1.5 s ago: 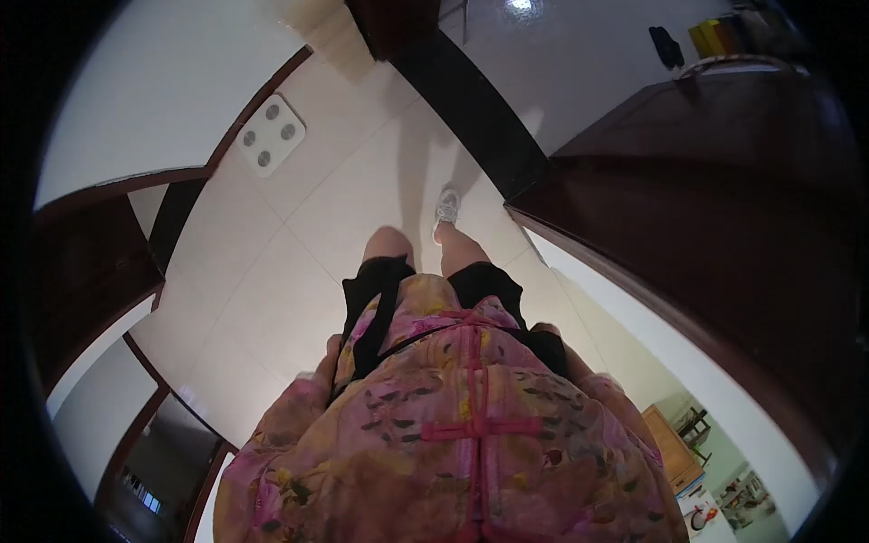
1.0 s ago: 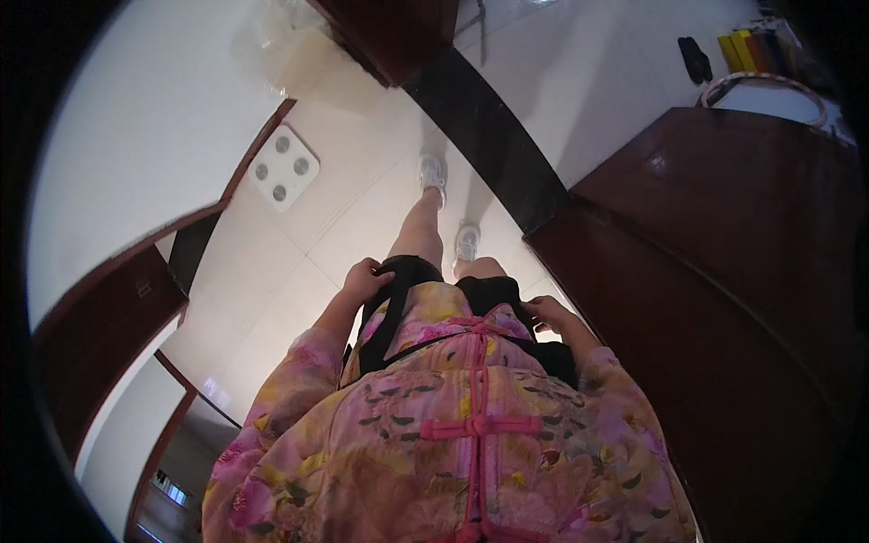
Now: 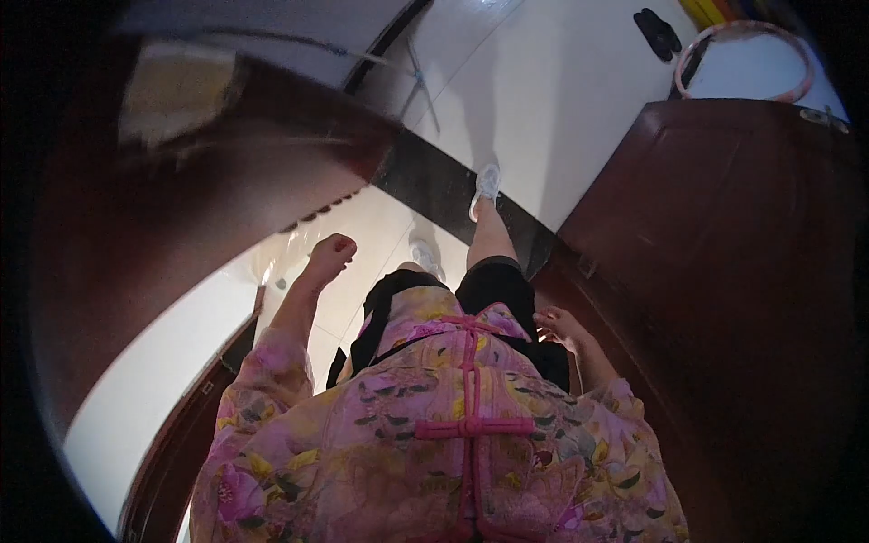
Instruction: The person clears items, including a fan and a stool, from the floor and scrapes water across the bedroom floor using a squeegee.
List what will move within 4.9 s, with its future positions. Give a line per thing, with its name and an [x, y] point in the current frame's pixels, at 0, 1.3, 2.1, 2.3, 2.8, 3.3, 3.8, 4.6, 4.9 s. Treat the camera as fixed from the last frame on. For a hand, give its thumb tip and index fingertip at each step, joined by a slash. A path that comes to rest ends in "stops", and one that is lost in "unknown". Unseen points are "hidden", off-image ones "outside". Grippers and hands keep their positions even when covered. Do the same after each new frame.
long-handled floor squeegee: [333, 49] outside hidden hidden hidden hidden hidden hidden hidden
left hand: [355, 247]/[353, 247] outside unknown
right hand: [536, 317]/[535, 318] [661, 147]/[657, 151] outside outside unknown

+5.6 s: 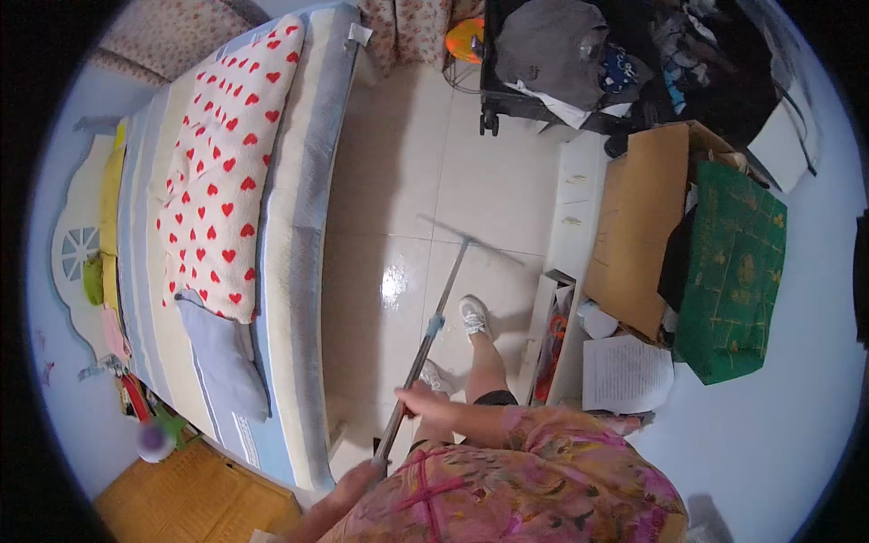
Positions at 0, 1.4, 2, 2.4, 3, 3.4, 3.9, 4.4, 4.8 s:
long-handled floor squeegee: [433, 330] [361, 183] [369, 343] [376, 287] [361, 474] [434, 384] [410, 459] [462, 431] [430, 458]
left hand: [375, 462]/[385, 461] [368, 276]/[379, 274] [370, 478]/[388, 478] [381, 380]/[394, 384] outside [412, 451]/[420, 460] [388, 542]/outside [419, 507]/[422, 513] [407, 541]/outside
right hand: [396, 390]/[403, 404] [371, 241]/[374, 241] [371, 408]/[389, 408] [388, 316]/[393, 323] [364, 506]/[374, 503] [429, 385]/[431, 393] [393, 492]/[397, 495] [436, 460]/[438, 464] [411, 490]/[414, 492]

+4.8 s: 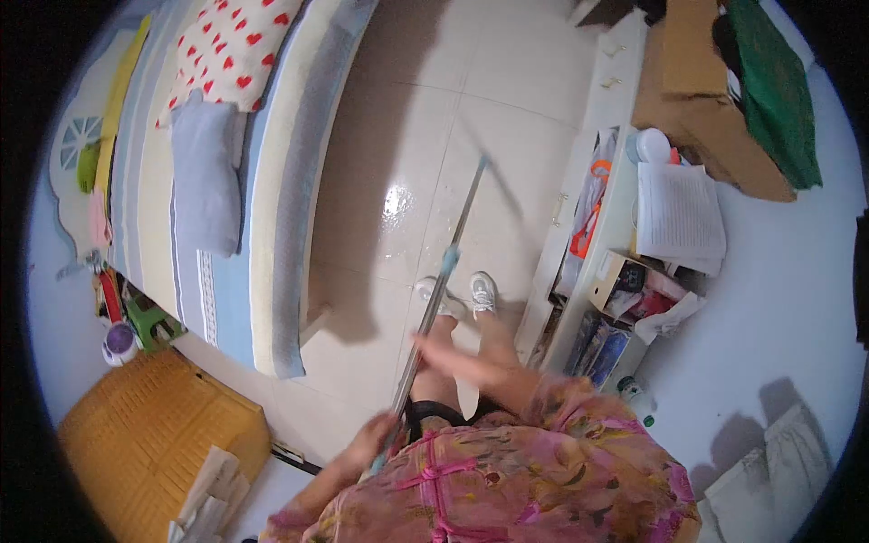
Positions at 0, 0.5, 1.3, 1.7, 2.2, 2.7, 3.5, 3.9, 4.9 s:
long-handled floor squeegee: [448, 265] [400, 283] [317, 370] [349, 448] [408, 374] [407, 446] [382, 474] [375, 481] [415, 476]
left hand: [393, 414]/[401, 432] [385, 408]/[394, 416] [338, 444]/[346, 449] [353, 520]/[363, 525] [396, 441]/[404, 448] [392, 524]/[397, 522] [384, 535]/[391, 534] [383, 541]/[392, 540] [408, 524]/[412, 529]
right hand: [409, 333]/[412, 342] [392, 338]/[404, 342] [347, 400]/[351, 394] [355, 481]/[362, 479] [415, 378]/[416, 384] [402, 469]/[404, 470] [393, 489]/[401, 488] [387, 498]/[393, 500] [426, 472]/[429, 472]

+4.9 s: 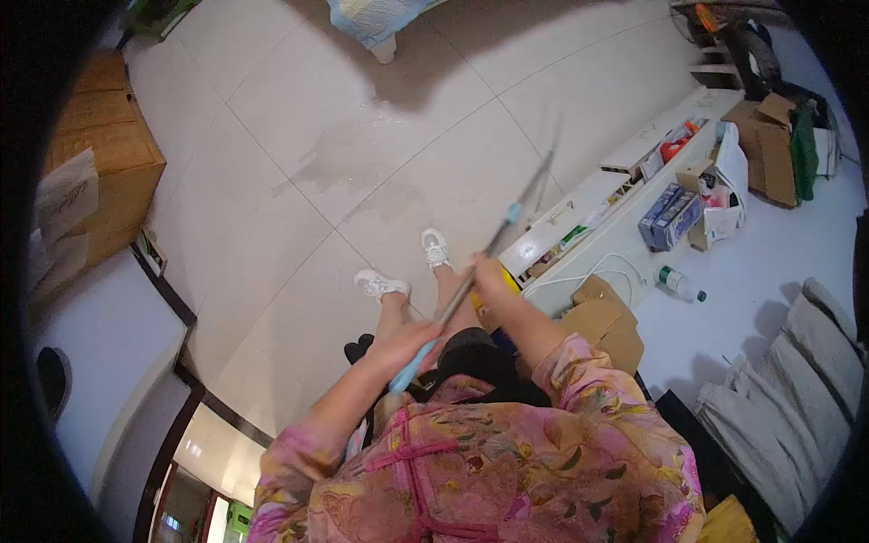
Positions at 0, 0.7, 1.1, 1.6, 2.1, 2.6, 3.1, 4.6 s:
long-handled floor squeegee: [511, 217] [324, 292] [448, 264] [347, 284] [368, 212] [289, 245] [246, 297] [233, 9]
left hand: [440, 327]/[439, 345] [291, 433]/[300, 435] [372, 357]/[367, 364] [322, 429]/[329, 428] [336, 351]/[348, 354] [302, 392]/[316, 393] [279, 431]/[291, 417] [182, 76]/[185, 86]
right hand: [474, 253]/[469, 260] [310, 343]/[315, 346] [422, 285]/[417, 291] [328, 343]/[332, 351] [359, 270]/[372, 270] [313, 293]/[323, 293] [280, 334]/[287, 335] [246, 43]/[244, 49]

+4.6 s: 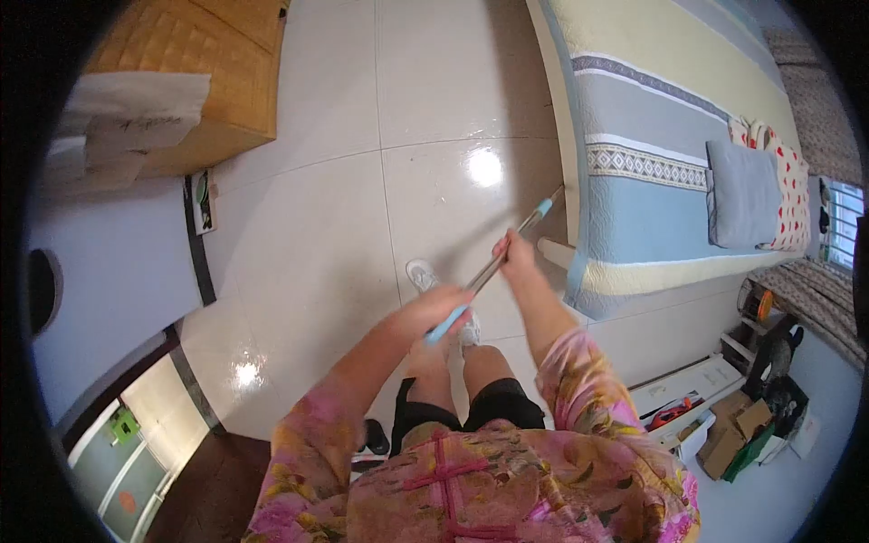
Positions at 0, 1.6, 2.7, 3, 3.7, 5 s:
long-handled floor squeegee: [540, 212] [470, 103] outside outside outside outside
left hand: [465, 301]/[461, 317] [449, 254]/[460, 273] [357, 13]/[367, 24] outside outside outside
right hand: [503, 233]/[499, 241] [445, 175]/[446, 188] [391, 14]/[393, 22] outside outside outside

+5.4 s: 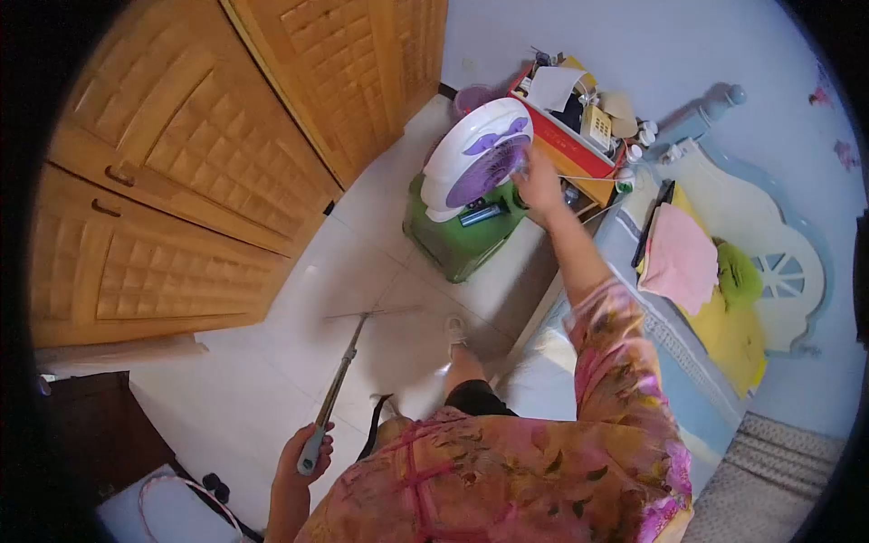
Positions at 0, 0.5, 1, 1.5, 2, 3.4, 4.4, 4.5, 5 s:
long-handled floor squeegee: [349, 357] [376, 320] [383, 332] [399, 354] [409, 328] [391, 309] [437, 271] [450, 265] [445, 275]
white and purple fan: [478, 157] [472, 159] [558, 135] [644, 346] [630, 379] [641, 386] stops
blue and black electric shaver: [481, 213] [481, 213] [481, 213] [481, 213] [481, 213] [485, 188] [492, 202] [523, 209] [638, 234]
left hand: [307, 427]/[328, 431] [361, 392]/[376, 395] [362, 390]/[377, 396] [366, 383]/[383, 395] [373, 375]/[390, 385] [368, 387]/[381, 394] [412, 318]/[426, 330] [427, 307]/[443, 319] [418, 305]/[429, 319]
right hand: [515, 176]/[523, 149] [504, 126]/[491, 104] [655, 144]/[651, 115] [703, 369]/[707, 352] [682, 382]/[673, 373] [481, 197]/[495, 192] [498, 214]/[507, 204] [527, 219]/[538, 211] [630, 238]/[641, 244]

